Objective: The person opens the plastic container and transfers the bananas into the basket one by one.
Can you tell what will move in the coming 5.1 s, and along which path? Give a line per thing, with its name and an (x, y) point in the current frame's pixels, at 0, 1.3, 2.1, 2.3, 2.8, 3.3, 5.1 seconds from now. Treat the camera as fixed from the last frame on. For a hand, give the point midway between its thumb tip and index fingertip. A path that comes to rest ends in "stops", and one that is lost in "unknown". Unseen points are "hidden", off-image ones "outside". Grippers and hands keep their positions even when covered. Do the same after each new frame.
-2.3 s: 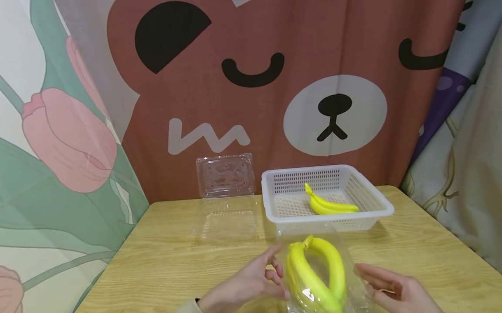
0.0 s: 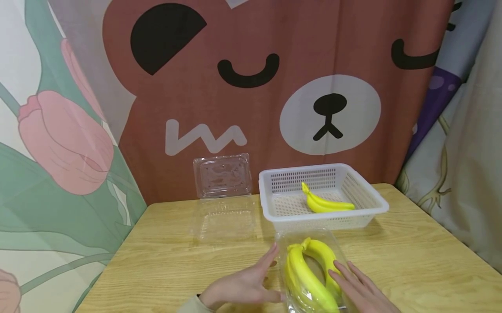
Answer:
clear plastic clamshell container: (314, 273) (314, 272) (314, 272) (313, 272) (313, 270) (327, 268) (334, 274)
right hand: (331, 295) (331, 296) (321, 288) (317, 281) (322, 278) (363, 267) (380, 297)

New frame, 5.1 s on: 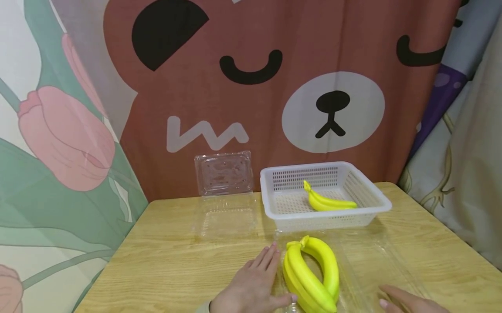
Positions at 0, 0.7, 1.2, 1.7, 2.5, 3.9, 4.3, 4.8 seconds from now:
bunch of two yellow bananas: (328, 257) (328, 257) (328, 257) (328, 257) (321, 252) (331, 238) (339, 237) (344, 233)
right hand: (381, 296) (356, 290) (352, 279) (347, 265) (313, 248) (321, 228) (329, 226) (334, 223)

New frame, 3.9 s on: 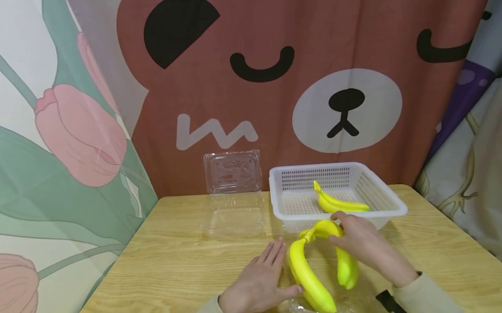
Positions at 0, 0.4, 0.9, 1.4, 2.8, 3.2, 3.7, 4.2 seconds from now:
bunch of two yellow bananas: (342, 242) (351, 242) (356, 238) (351, 224) (324, 181) (321, 175) (310, 185) (307, 190)
right hand: (332, 230) (340, 229) (345, 226) (341, 216) (321, 177) (316, 173) (308, 181) (305, 187)

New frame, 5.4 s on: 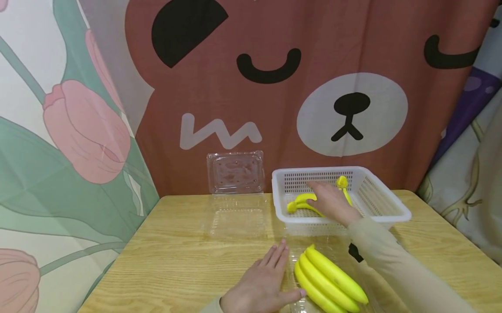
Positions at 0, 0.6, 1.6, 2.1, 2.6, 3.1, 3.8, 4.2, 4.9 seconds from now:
bunch of three yellow bananas: (326, 280) (326, 280) (326, 280) (326, 280) (326, 280) (324, 281) (326, 277) (324, 271) (327, 262)
right hand: (309, 192) (305, 196) (315, 217) (318, 232) (318, 257) (321, 266) (322, 261) (322, 258) (328, 249)

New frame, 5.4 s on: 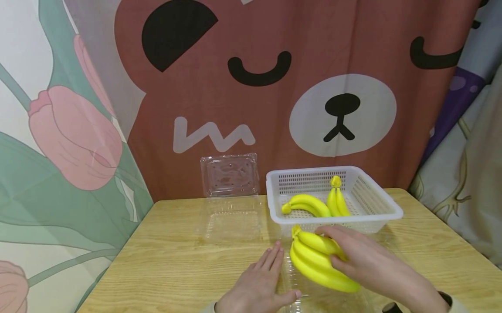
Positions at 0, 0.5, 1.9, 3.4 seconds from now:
bunch of three yellow bananas: (321, 261) (324, 243) (303, 198) (302, 208)
right hand: (324, 250) (330, 233) (301, 187) (299, 193)

